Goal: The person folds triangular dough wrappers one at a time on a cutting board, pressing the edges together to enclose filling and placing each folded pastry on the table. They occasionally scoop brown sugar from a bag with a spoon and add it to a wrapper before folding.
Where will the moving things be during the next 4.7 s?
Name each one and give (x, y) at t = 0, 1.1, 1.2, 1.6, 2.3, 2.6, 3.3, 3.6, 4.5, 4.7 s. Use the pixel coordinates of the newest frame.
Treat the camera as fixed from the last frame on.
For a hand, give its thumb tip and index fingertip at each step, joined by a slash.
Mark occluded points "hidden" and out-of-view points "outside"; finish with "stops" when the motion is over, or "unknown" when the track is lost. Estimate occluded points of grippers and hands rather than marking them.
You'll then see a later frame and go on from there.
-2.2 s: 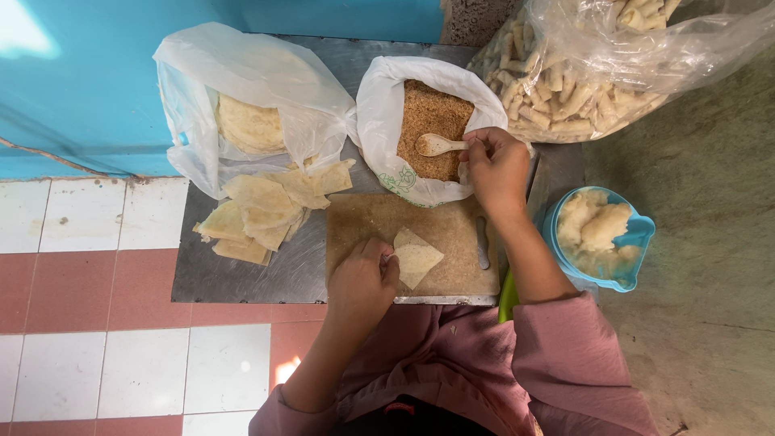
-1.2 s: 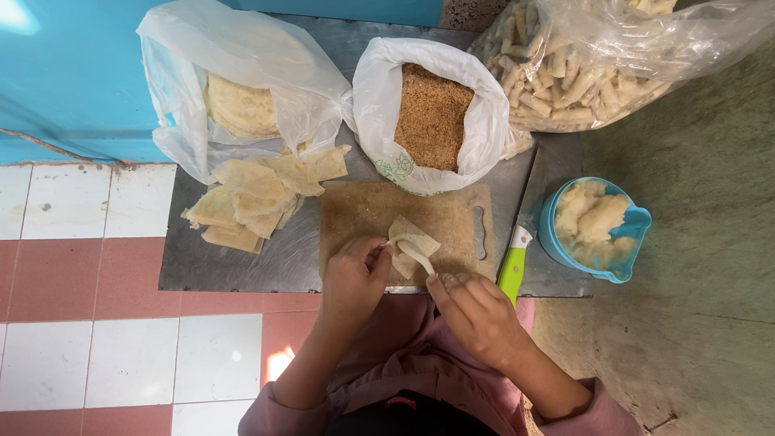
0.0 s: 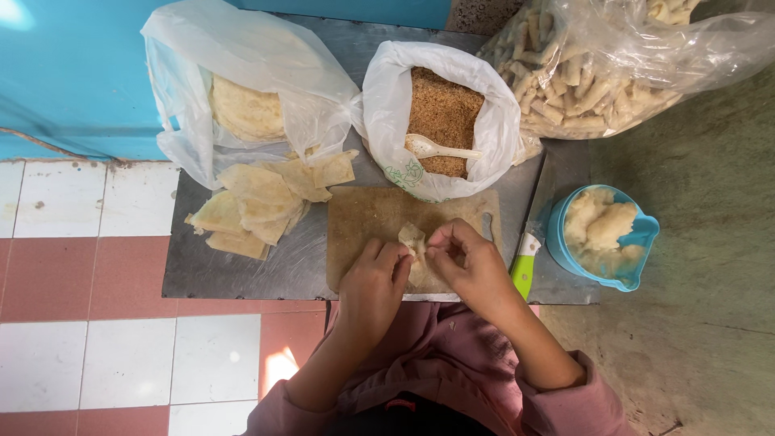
dough wrapper with filling: (413, 246) (412, 244) (412, 244) (409, 242) (409, 236) (413, 244) (409, 236) (405, 231) hidden hidden
left hand: (409, 260)/(403, 256) (407, 253)/(401, 244) (406, 251)/(398, 238) (404, 263)/(404, 252) (406, 254)/(405, 244) (405, 251)/(401, 242) (388, 256)/(402, 226) (389, 246)/(396, 210) (285, 199)/(261, 170) (284, 196)/(265, 169)
right hand: (431, 253)/(434, 244) (428, 252)/(431, 245) (425, 252)/(425, 241) (420, 258)/(419, 246) (421, 258)/(416, 239) (411, 253)/(412, 237) (417, 245)/(413, 224) (413, 242)/(408, 220) (694, 19)/(688, 6) (407, 168)/(396, 144)

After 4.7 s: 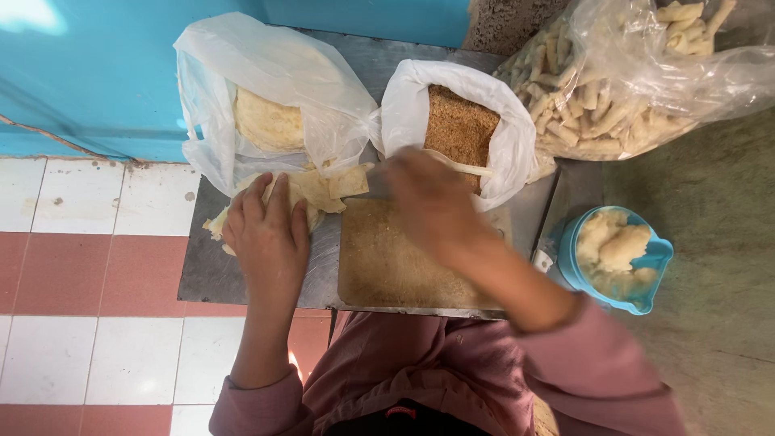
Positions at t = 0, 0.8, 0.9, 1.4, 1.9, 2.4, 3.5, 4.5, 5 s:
thin ragged dough wrapper: (348, 182) (416, 234) (426, 255) (402, 247) (377, 239) (351, 230) stops
triangular dough wrapper: hidden hidden hidden hidden (385, 213) (420, 280) (473, 246) (474, 253) (474, 253)
triangular dough wrapper: hidden hidden hidden hidden hidden hidden hidden (436, 276) (500, 240)
triangular dough wrapper: hidden hidden hidden hidden hidden hidden (408, 270) (390, 275) (387, 284)
left hand: (300, 206)/(283, 179) (396, 231)/(402, 211) (410, 240)/(414, 220) (327, 191)/(327, 181) (354, 200)/(368, 196) (402, 268)/(406, 256) (386, 273)/(396, 269) (364, 280)/(369, 272) (385, 281)/(385, 263)
right hand: (422, 183)/(413, 160) (435, 289)/(420, 271) (437, 286)/(425, 270) (419, 302)/(411, 282) (448, 290)/(440, 282) (446, 277)/(449, 264) (448, 273)/(453, 261) (470, 267)/(461, 264) (465, 277)/(469, 257)

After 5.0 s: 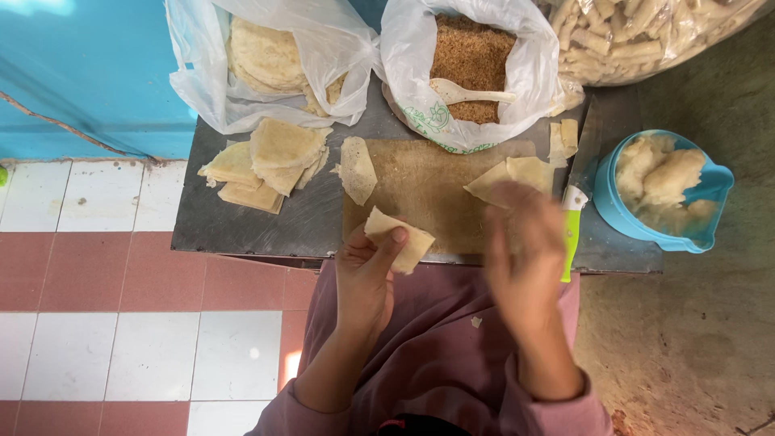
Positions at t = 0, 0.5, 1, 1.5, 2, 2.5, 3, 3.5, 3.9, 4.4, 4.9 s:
triangular dough wrapper: (401, 239) (403, 227) (410, 231) (401, 248) (410, 238) (421, 252) (422, 263) (428, 273) (429, 276) (413, 256) (410, 261)
left hand: (398, 234)/(398, 217) (398, 250)/(409, 238) (410, 262)/(410, 246) (376, 246)/(377, 229) (391, 246)/(390, 218) (419, 270)/(421, 255) (412, 266)/(411, 255) (417, 270)/(408, 237) (409, 276)/(411, 257) (394, 265)/(401, 247) (405, 275)/(414, 268)
right hand: (489, 218)/(492, 191) (432, 260)/(425, 243) (432, 256)/(434, 244) (541, 184)/(542, 175) (427, 263)/(426, 246) (437, 255)/(434, 237) (438, 264)/(427, 256) (449, 262)/(442, 261) (464, 248)/(464, 236) (428, 269)/(433, 258) (428, 280)/(431, 263)

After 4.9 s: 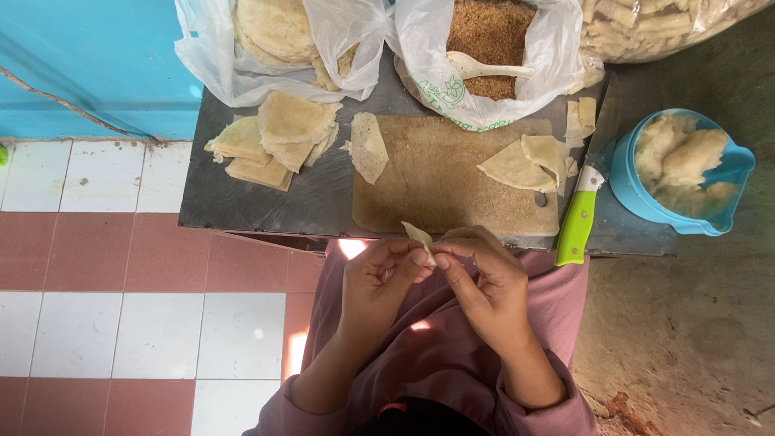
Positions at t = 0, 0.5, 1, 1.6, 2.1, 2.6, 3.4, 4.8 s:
triangular dough wrapper: (420, 241) (430, 244) (447, 247) (412, 240) (434, 265) (432, 261) (440, 260) (429, 278)
left hand: (416, 255)/(424, 248) (424, 258)/(425, 248) (437, 273)/(429, 247) (403, 251)/(412, 245) (427, 266)/(418, 252) (420, 256)/(416, 246) (420, 280)/(416, 246) (411, 272)/(417, 267)
right hand: (438, 260)/(442, 243) (453, 251)/(440, 247) (471, 240)/(467, 230) (436, 270)/(436, 256) (449, 258)/(436, 252) (463, 257)/(441, 252) (478, 252)/(474, 235) (446, 284)/(449, 266)

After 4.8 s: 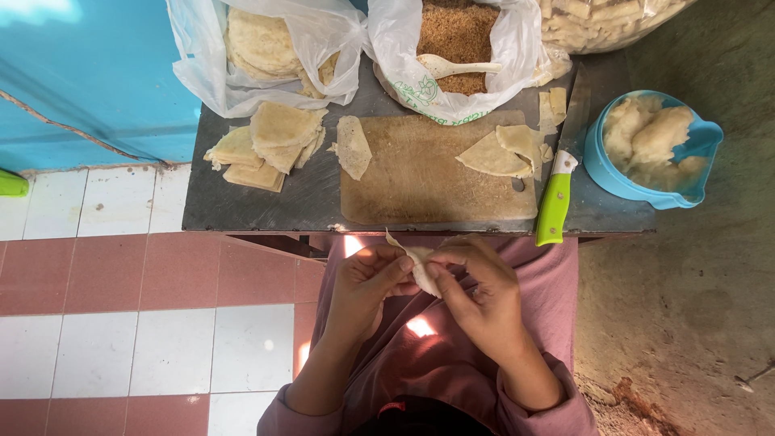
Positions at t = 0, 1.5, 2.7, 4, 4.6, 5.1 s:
triangular dough wrapper: (419, 265) (421, 262) (414, 259) (436, 159) (435, 153) (421, 145)
torn dough wrapper: hidden hidden hidden (469, 149) (471, 151) (487, 139)
left hand: (402, 261)/(408, 257) (412, 265)/(411, 260) (406, 262)/(405, 252) (424, 146)/(434, 136) (427, 167)/(429, 148) (398, 144)/(404, 139)
right hand: (434, 268)/(435, 251) (436, 261)/(431, 257) (432, 258)/(429, 254) (486, 152)/(485, 136) (494, 148)/(492, 137) (530, 138)/(530, 129)

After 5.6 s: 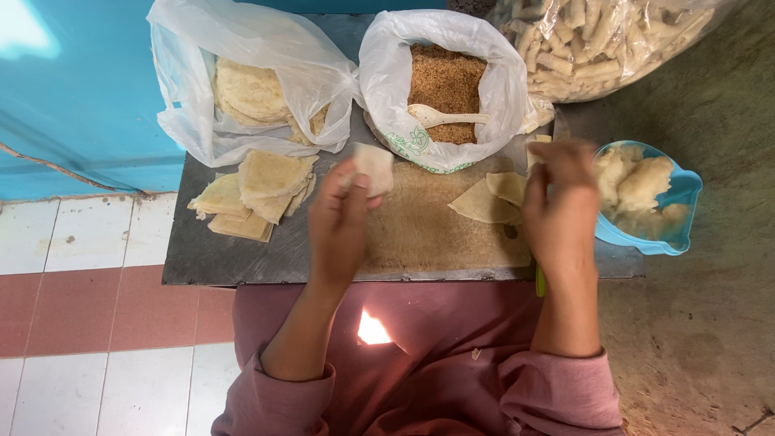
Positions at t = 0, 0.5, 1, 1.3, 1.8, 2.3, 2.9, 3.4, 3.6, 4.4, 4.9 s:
triangular dough wrapper: (372, 170) (399, 201) (407, 224) (428, 222) (422, 225) stops
torn dough wrapper: (493, 181) (506, 180) (506, 180) (506, 180) (506, 180) (527, 180) (459, 236) (474, 236) (428, 239) (418, 246) (422, 248)
left hand: (366, 182)/(371, 163) (427, 221)/(420, 199) (408, 201)/(407, 180) (417, 204)/(413, 195) (400, 221)/(396, 201) (431, 218)/(423, 199) (452, 245)/(454, 222) (308, 199)/(309, 181) (307, 213)/(307, 163) (409, 224)/(414, 215) (414, 237)/(415, 232)
right hand: (546, 170)/(543, 145) (494, 211)/(491, 197) (441, 217)/(445, 206) (446, 214)/(453, 202) (533, 191)/(533, 180) (543, 167)/(538, 164) (468, 226)/(452, 207) (476, 232)/(463, 221) (442, 234)/(430, 223) (424, 239)/(419, 223) (432, 239)/(430, 221)

